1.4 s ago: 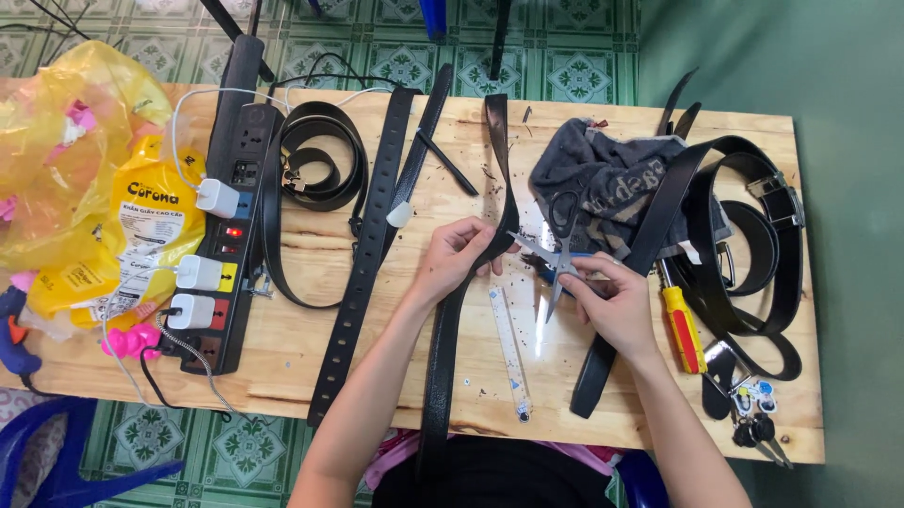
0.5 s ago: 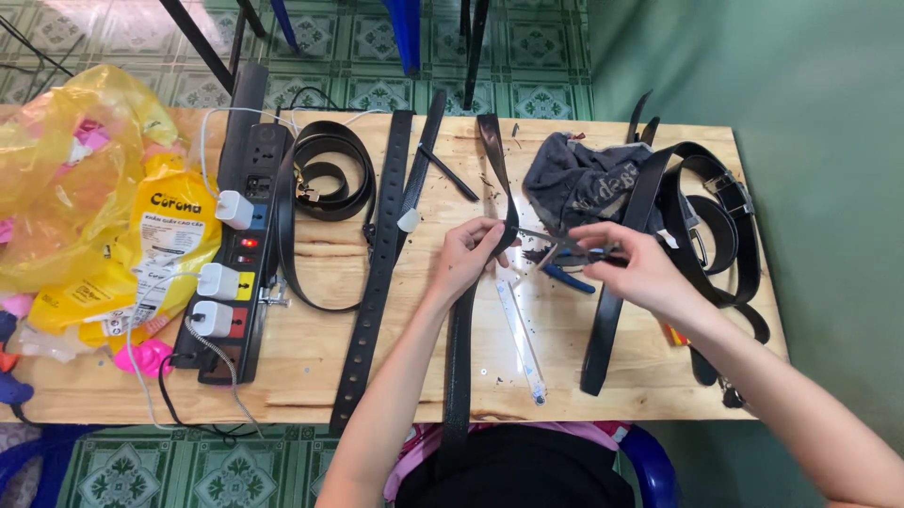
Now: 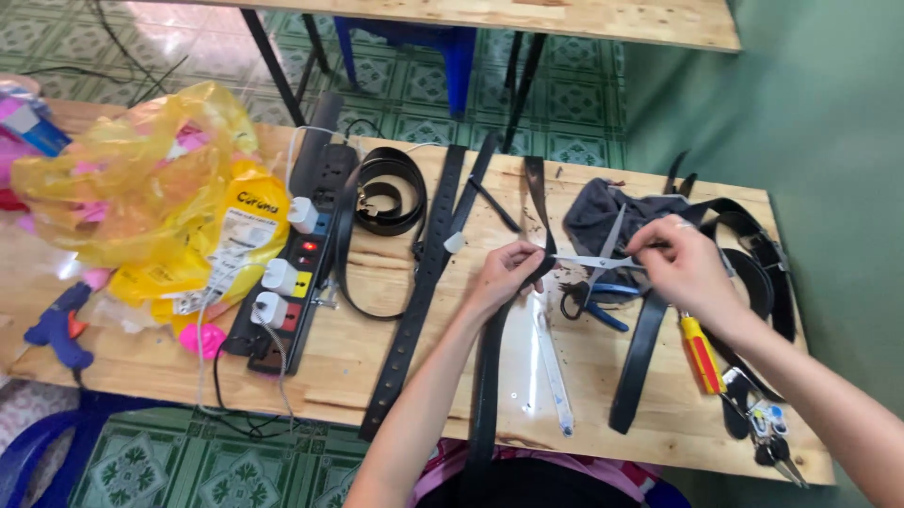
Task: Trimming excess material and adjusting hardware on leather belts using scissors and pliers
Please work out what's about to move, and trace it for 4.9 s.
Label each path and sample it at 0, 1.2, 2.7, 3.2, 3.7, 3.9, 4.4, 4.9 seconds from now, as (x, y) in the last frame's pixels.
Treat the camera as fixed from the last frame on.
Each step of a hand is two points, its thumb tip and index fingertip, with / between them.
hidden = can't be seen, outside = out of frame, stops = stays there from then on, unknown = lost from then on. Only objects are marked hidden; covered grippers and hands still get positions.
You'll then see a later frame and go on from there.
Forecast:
black leather belt strap: (497, 313) (505, 296) (499, 301) (497, 304) (500, 289) (499, 291) stops
black-handled scissors: (602, 262) (602, 244) (593, 245) (586, 243) stops
left hand: (544, 253)/(547, 250) (537, 241)/(541, 241) (534, 241)/(540, 240) (531, 243)/(537, 242) (526, 239)/(529, 240) (525, 238)/(530, 239) (528, 239)/(533, 238) (519, 240)/(523, 243)
right hand: (645, 254)/(630, 246) (634, 240)/(620, 228) (649, 252)/(635, 242) (646, 240)/(635, 217) (647, 240)/(649, 250) (649, 239)/(640, 240) (636, 231)/(642, 204) (635, 228)/(630, 231)

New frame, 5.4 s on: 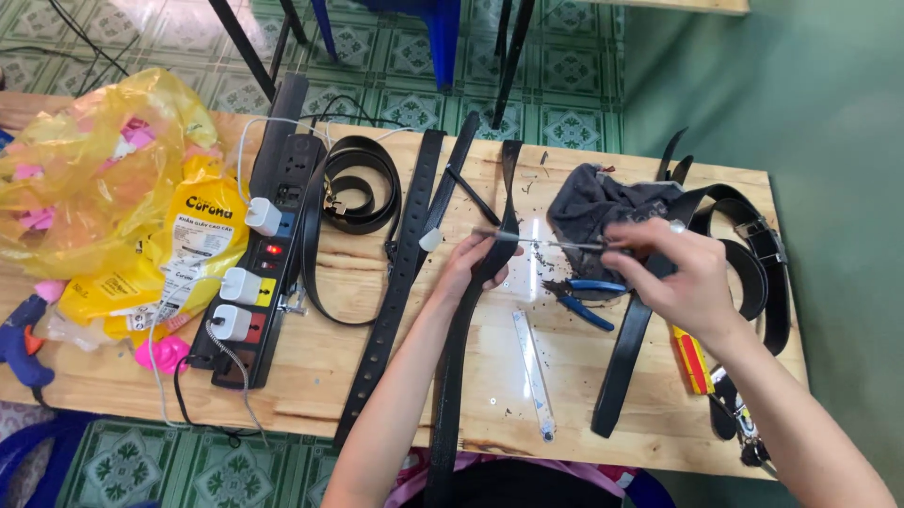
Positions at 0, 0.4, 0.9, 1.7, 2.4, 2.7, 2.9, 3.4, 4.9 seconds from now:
black-handled scissors: (554, 244) (551, 233) (558, 238) (552, 235) (562, 235) (560, 234) (556, 233) (559, 237) (620, 225)
right hand: (605, 250)/(603, 230) (606, 259)/(598, 226) (606, 211)/(606, 202) (610, 263)/(601, 224) (600, 232)/(618, 205) (613, 222)/(628, 194) (611, 253)/(603, 227) (616, 215)/(606, 217) (652, 254)/(658, 240)

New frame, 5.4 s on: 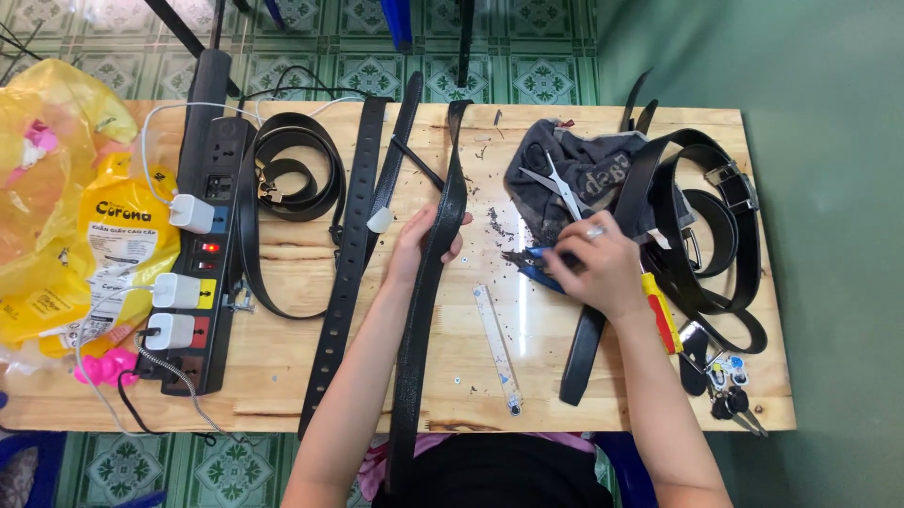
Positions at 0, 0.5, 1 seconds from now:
left hand: (433, 208)/(450, 214) (437, 207)/(451, 217) (468, 225)/(478, 235)
right hand: (545, 251)/(556, 255) (536, 280)/(555, 271) (536, 265)/(548, 266)

